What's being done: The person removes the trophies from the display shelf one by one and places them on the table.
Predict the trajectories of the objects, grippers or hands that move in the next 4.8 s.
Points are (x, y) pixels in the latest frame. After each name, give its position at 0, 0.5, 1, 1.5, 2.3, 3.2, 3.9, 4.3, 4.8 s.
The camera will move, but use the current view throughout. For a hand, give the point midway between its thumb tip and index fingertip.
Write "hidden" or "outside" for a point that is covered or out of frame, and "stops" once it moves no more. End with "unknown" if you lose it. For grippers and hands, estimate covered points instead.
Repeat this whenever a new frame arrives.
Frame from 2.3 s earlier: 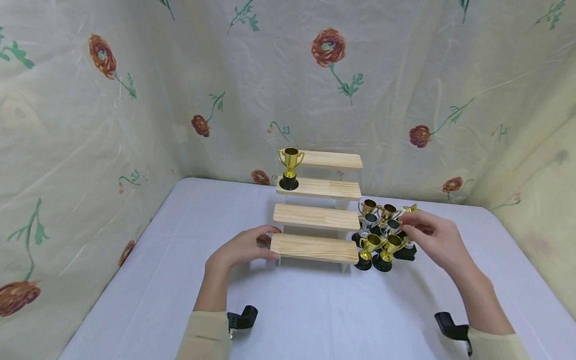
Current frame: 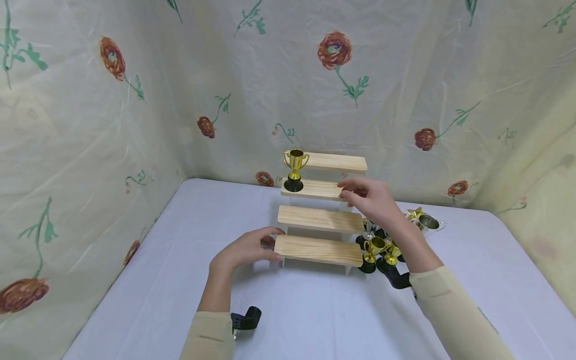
gold trophy cup with black base: (295, 170) (295, 170) (295, 170) (295, 170) (296, 171) (307, 178) (325, 185) (333, 186) (343, 192)
right hand: (346, 189) (336, 179) (327, 172) (319, 163) (315, 162) (326, 168) (343, 172) (353, 174) (363, 180)

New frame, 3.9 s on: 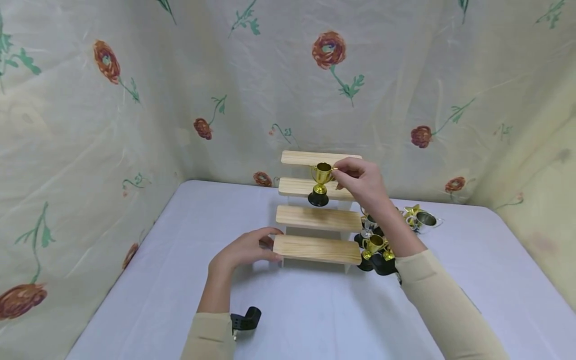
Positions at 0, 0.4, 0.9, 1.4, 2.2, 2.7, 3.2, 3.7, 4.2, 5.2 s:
gold trophy cup with black base: (321, 184) (330, 185) (340, 191) (353, 191) (378, 202) (392, 209) (397, 214) (405, 219) (417, 226) (425, 244)
right hand: (339, 171) (350, 173) (359, 179) (371, 179) (397, 189) (411, 195) (415, 200) (425, 205) (438, 212) (443, 228)

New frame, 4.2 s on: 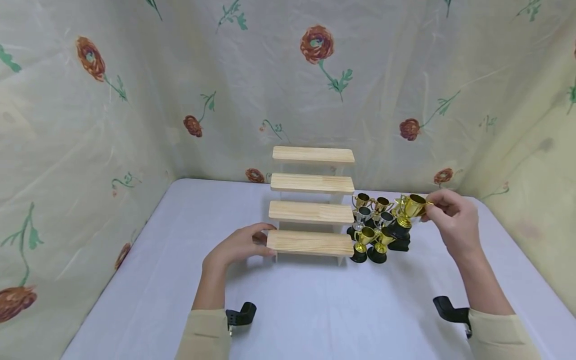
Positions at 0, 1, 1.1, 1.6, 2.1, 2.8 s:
gold trophy cup with black base: (407, 217) (414, 235) (413, 237) (406, 245) (406, 248) (403, 249)
right hand: (426, 203) (432, 218) (430, 221) (424, 228) (424, 231) (420, 233)

